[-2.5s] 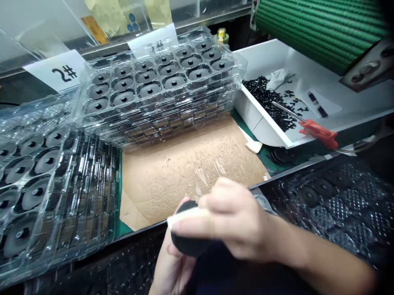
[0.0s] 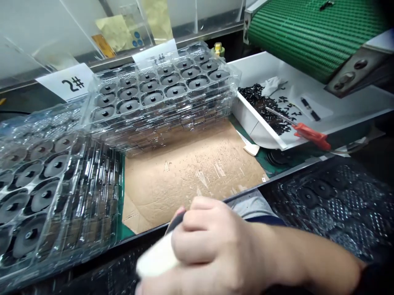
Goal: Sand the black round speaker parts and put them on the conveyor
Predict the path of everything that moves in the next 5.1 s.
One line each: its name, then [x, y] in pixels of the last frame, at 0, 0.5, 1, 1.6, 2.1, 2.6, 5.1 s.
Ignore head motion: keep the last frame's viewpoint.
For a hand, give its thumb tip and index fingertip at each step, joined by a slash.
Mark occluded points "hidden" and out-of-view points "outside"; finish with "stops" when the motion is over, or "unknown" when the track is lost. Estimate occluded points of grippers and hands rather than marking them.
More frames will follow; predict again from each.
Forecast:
black round speaker part: hidden hidden hidden [171, 209] [171, 217] [179, 225] hidden
white wedge-shaped sanding sponge: [157, 256] [189, 179] [161, 220] [202, 192] [201, 197] [206, 184] hidden
right hand: [182, 261]/[155, 262] [195, 186]/[183, 177] [186, 226]/[160, 229] [206, 187]/[199, 183] [203, 196]/[191, 191] [213, 192]/[202, 184] [182, 144]/[174, 146]

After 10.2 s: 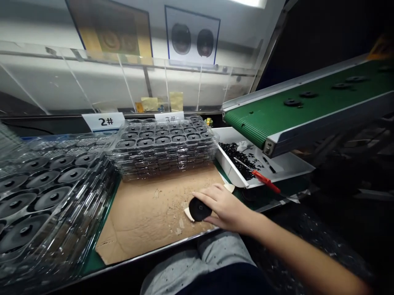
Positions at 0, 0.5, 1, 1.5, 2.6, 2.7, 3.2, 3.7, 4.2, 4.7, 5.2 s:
black round speaker part: [200, 208] [200, 229] [185, 236] [164, 216] [165, 216] [164, 206] [168, 213] [168, 212] [168, 211] [163, 215] hidden
white wedge-shaped sanding sponge: [188, 214] [188, 214] [188, 214] [190, 209] [160, 197] [155, 206] [180, 204] [160, 206] [192, 208] [184, 205] [154, 206]
right hand: [205, 219]/[193, 195] [202, 247]/[193, 214] [191, 236]/[176, 214] [195, 213]/[189, 204] [169, 205]/[159, 200] [168, 207]/[158, 200] [183, 207]/[171, 205] [177, 198]/[167, 201] [192, 213]/[189, 204] [185, 209]/[179, 203] [165, 209]/[156, 201]

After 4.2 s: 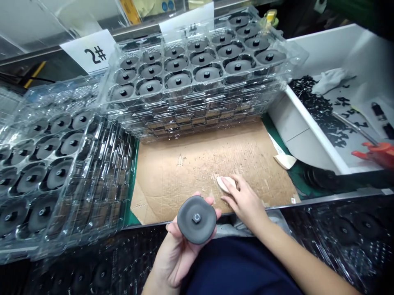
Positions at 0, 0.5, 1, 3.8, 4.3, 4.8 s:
black round speaker part: [196, 219] [189, 221] hidden [154, 274] [181, 287] [198, 263]
white wedge-shaped sanding sponge: [225, 184] [218, 193] [167, 243] outside [166, 269] [186, 231]
left hand: [170, 223]/[197, 197] [169, 233]/[180, 198] unknown
right hand: [226, 191]/[221, 179] [220, 200]/[210, 190] [191, 260]/[171, 238] outside outside/[170, 292] [216, 246]/[188, 238]

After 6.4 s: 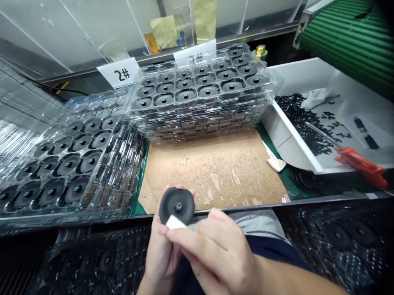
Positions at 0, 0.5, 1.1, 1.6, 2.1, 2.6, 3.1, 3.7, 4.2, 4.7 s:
black round speaker part: [177, 206] [187, 224] [180, 236] [173, 224] [168, 221] [173, 228] [176, 217] [172, 224] [188, 227] [180, 243]
white wedge-shaped sanding sponge: [176, 224] [201, 211] [170, 200] [195, 197] [151, 235] [203, 179] [213, 183] stops
left hand: [178, 209]/[176, 189] [186, 236]/[175, 200] [165, 242]/[179, 209] [155, 233]/[170, 204] [161, 227]/[170, 201] [163, 231]/[170, 201] [152, 226]/[175, 194] [146, 227]/[174, 200] [198, 244]/[148, 216] [193, 266]/[152, 211]
right hand: [188, 243]/[169, 224] [209, 232]/[189, 220] [184, 210]/[168, 201] [197, 201]/[187, 189] [167, 253]/[147, 239] [209, 179]/[199, 172] [212, 206]/[201, 202] [209, 211]/[198, 208] [212, 209]/[202, 206] [192, 248]/[188, 243]

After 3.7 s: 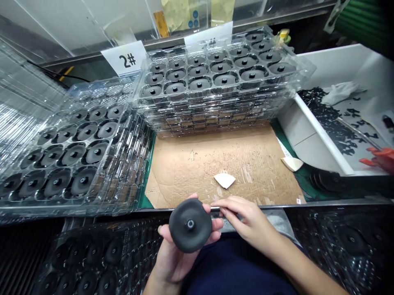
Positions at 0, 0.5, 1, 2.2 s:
black round speaker part: [190, 225] [206, 228] [198, 246] [220, 262]
left hand: [163, 227]/[191, 199] [214, 245]/[166, 217] [213, 271]/[167, 209] outside/[195, 205]
right hand: [223, 210]/[211, 207] [228, 209]/[217, 206] [212, 252]/[206, 246] [242, 255]/[241, 245]

